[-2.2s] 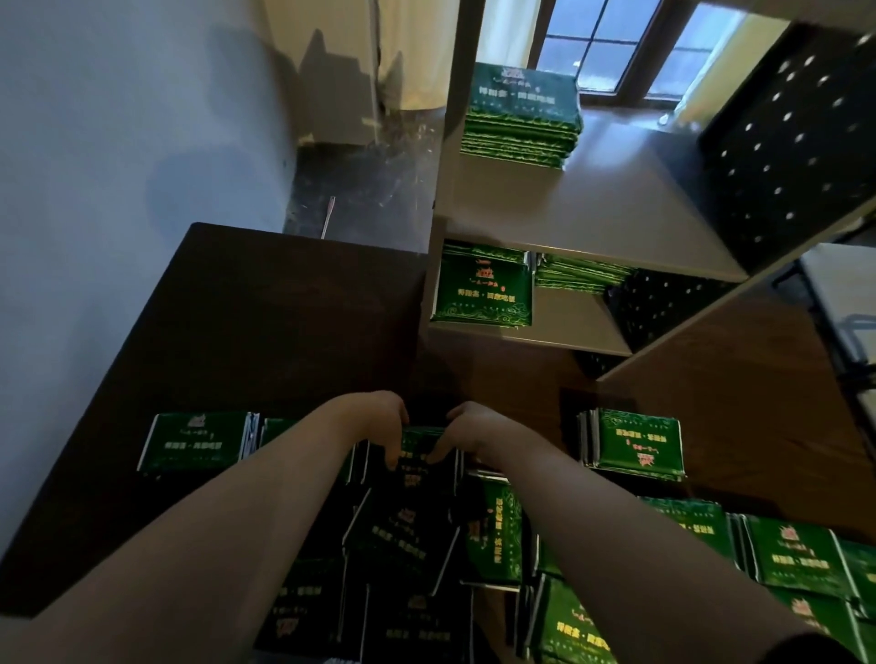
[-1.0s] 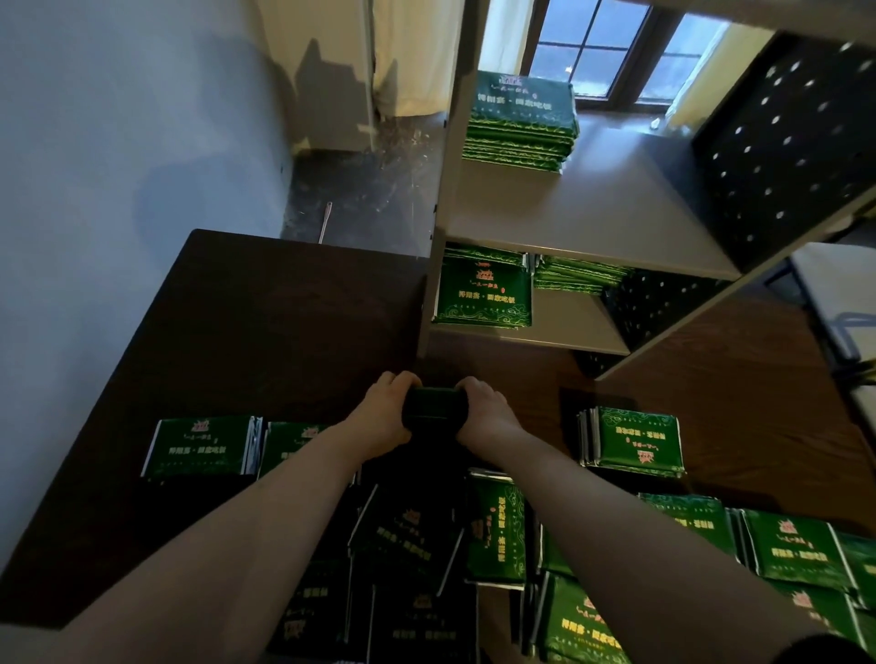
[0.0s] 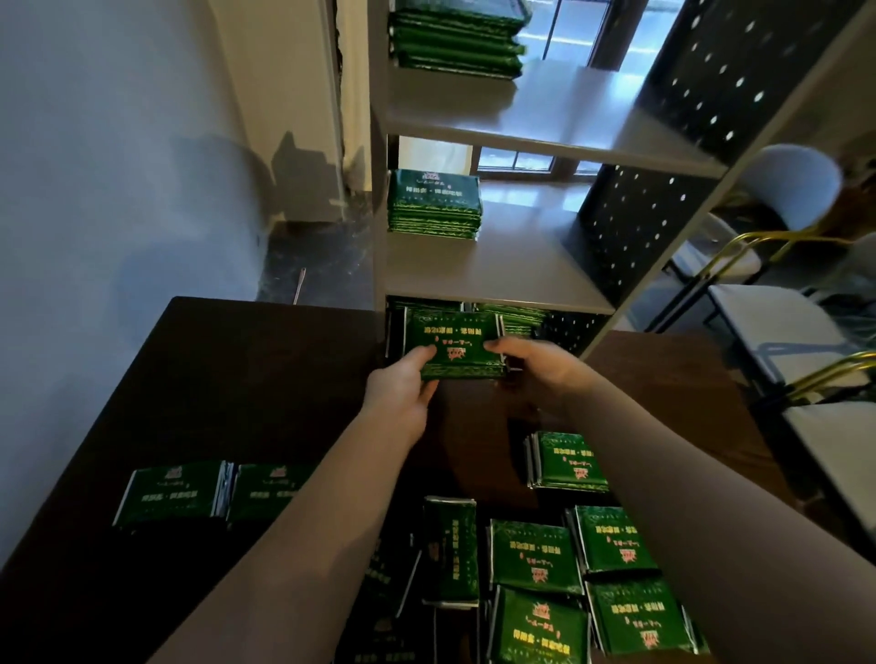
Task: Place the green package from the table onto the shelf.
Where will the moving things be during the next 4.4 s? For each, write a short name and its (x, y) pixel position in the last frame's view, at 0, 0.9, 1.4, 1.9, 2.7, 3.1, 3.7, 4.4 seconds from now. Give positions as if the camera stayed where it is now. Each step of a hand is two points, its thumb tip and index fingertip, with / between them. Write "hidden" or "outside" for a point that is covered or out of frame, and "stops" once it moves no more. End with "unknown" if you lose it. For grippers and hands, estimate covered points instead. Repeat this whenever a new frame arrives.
stack of green packages: (453, 341) (430, 323) stops
stack of green packages: (567, 461) (567, 461) (567, 461) (567, 461) (575, 458) (568, 436) (533, 389) (519, 362)
left hand: (438, 354)/(427, 352) (428, 326)/(419, 329) (477, 368)/(469, 367) (567, 437)/(568, 438) (562, 460)/(543, 459) (551, 439)/(551, 434) (517, 385)/(510, 388) (500, 357)/(488, 361)
right hand: (487, 350)/(484, 352) (457, 318)/(461, 320) (470, 348)/(481, 358) (586, 422)/(611, 419) (571, 448)/(587, 456) (564, 429)/(573, 437) (558, 399)/(554, 394) (537, 374)/(539, 374)

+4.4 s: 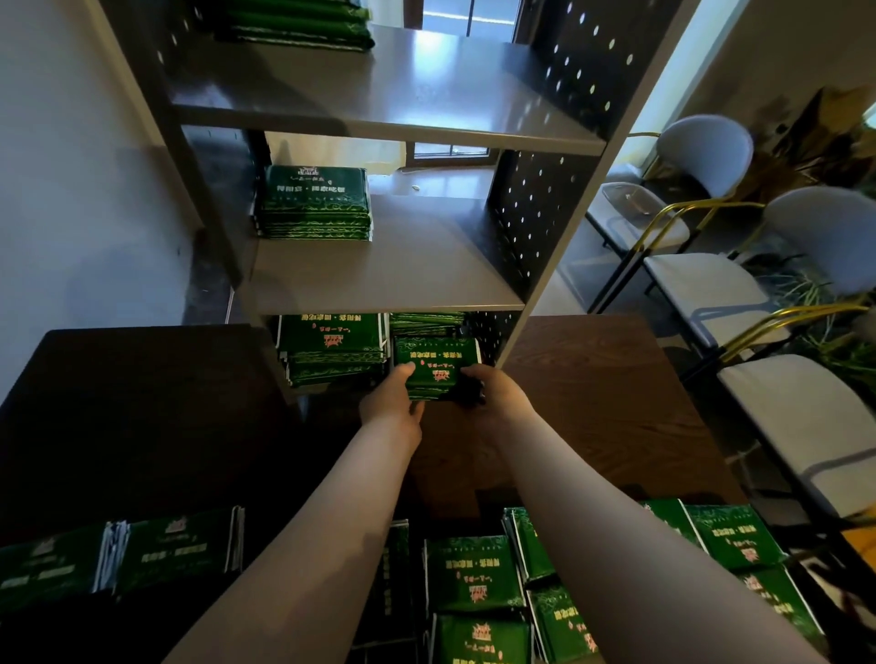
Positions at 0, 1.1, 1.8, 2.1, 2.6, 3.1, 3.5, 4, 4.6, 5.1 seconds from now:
stack of green packages: (390, 578) (390, 578) (390, 578) (390, 591) (388, 577) (358, 492) (363, 482) (374, 469) (417, 427) (441, 361)
left hand: (417, 364)/(406, 370) (415, 362)/(404, 378) (375, 576)/(375, 518) (371, 578)/(370, 531) (370, 565)/(370, 527) (343, 497)/(336, 491) (352, 481)/(340, 482) (361, 467)/(361, 472) (403, 433)/(405, 432) (430, 368)/(422, 371)
right hand: (458, 379)/(461, 377) (434, 374)/(451, 391) (378, 566)/(378, 514) (380, 573)/(382, 515) (374, 558)/(381, 519) (357, 479)/(385, 470) (364, 476)/(391, 476) (380, 458)/(390, 466) (432, 418)/(436, 427) (464, 369)/(459, 372)

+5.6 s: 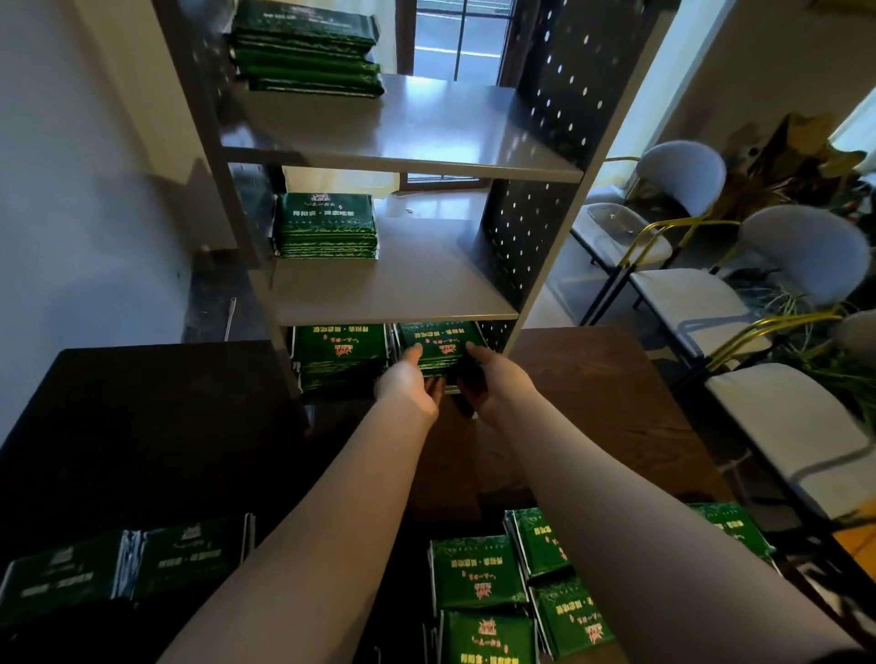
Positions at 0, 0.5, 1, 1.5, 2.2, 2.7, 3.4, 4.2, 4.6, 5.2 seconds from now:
stack of green packages: (538, 541) (538, 541) (538, 541) (538, 541) (564, 539) (548, 497) (502, 449) (492, 444) (442, 394) (393, 266)
left hand: (428, 342)/(418, 356) (424, 348)/(411, 355) (489, 409)/(489, 405) (553, 523)/(523, 482) (546, 560)/(520, 520) (531, 513)/(507, 462) (488, 472)/(484, 438) (469, 472)/(464, 454) (413, 418)/(405, 401) (374, 273)/(358, 278)
right hand: (460, 352)/(465, 356) (457, 357)/(464, 359) (488, 411)/(487, 409) (565, 517)/(555, 474) (564, 552)/(542, 490) (544, 521)/(534, 469) (514, 476)/(510, 434) (511, 463)/(507, 442) (462, 398)/(454, 391) (430, 247)/(418, 264)

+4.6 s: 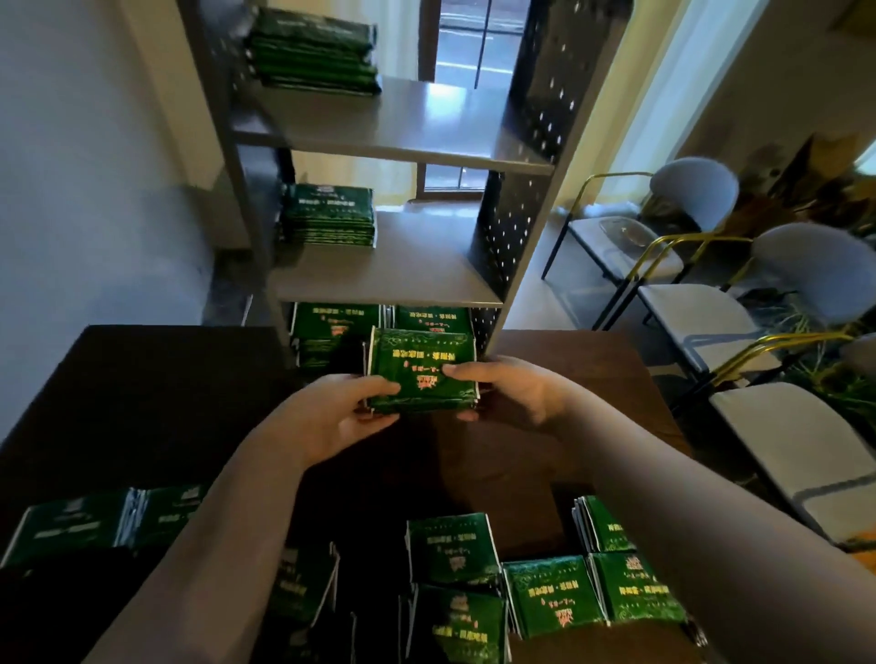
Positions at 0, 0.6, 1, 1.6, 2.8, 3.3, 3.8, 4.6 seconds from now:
stack of green packages: (423, 370) (385, 248) (340, 200) (322, 195) stops
left hand: (397, 392)/(393, 381) (367, 256)/(351, 259) (329, 190)/(333, 206) (310, 171)/(320, 203) (371, 198)/(372, 222) (359, 462)/(366, 434) (263, 597)/(299, 534) (274, 593)/(307, 537)
right hand: (443, 377)/(440, 375) (418, 236)/(408, 252) (380, 180)/(372, 191) (353, 178)/(356, 190) (379, 188)/(401, 232) (347, 478)/(361, 474) (290, 595)/(309, 537) (302, 591)/(308, 561)

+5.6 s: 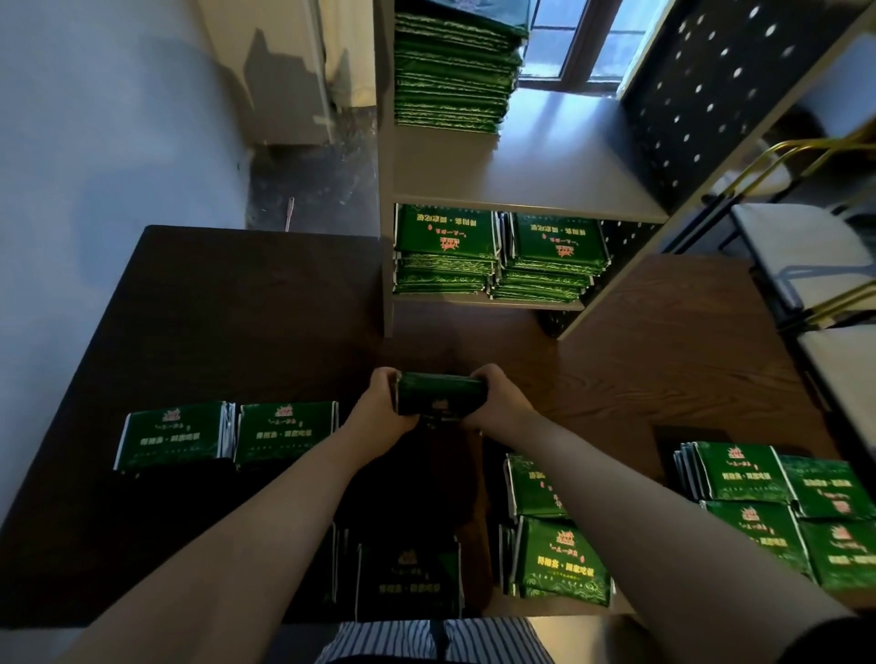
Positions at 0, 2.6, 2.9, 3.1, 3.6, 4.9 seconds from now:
stack of green packages: (441, 396) (589, 97) (592, 91) (591, 97) (586, 102) (586, 102)
stack of green packages: (537, 486) (537, 486) (537, 486) (537, 486) (537, 486) (553, 468)
left hand: (419, 416)/(401, 374) (569, 78)/(554, 100) (576, 84)/(576, 85) (589, 87)/(569, 100) (587, 344)/(591, 335) (542, 479)/(543, 443)
right hand: (459, 423)/(470, 381) (596, 134)/(616, 113) (604, 114)/(630, 108) (617, 102)/(617, 110) (593, 349)/(583, 351) (567, 483)/(554, 440)

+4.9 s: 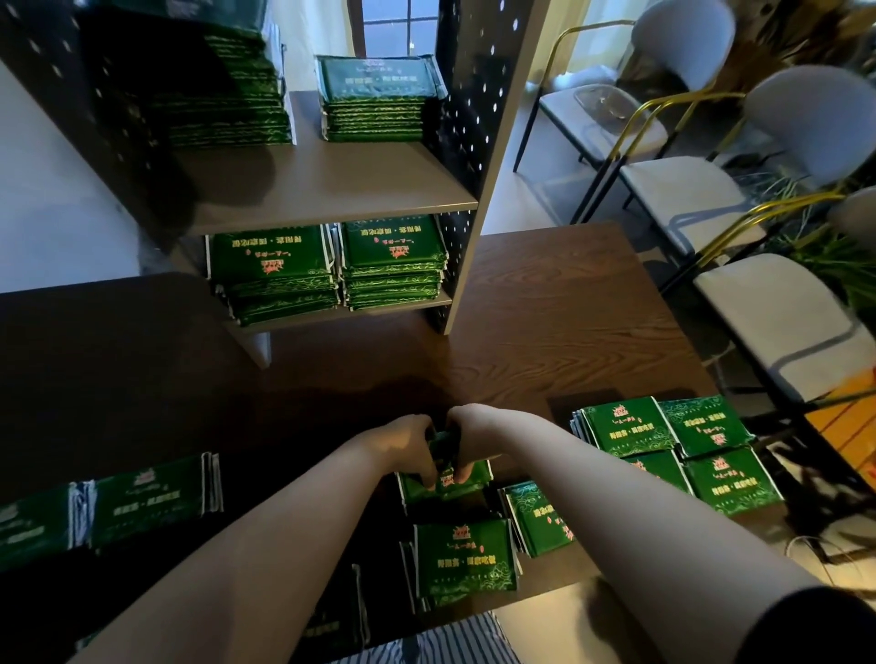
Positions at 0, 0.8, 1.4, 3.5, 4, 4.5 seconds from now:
stack of green packages: (445, 468) (421, 418) (405, 380) hidden (376, 63) (363, 30)
left hand: (434, 482)/(436, 444) (405, 445)/(407, 398) (382, 404)/(393, 377) unknown
right hand: (458, 481)/(447, 439) (432, 440)/(427, 390) (437, 401)/(427, 368) unknown

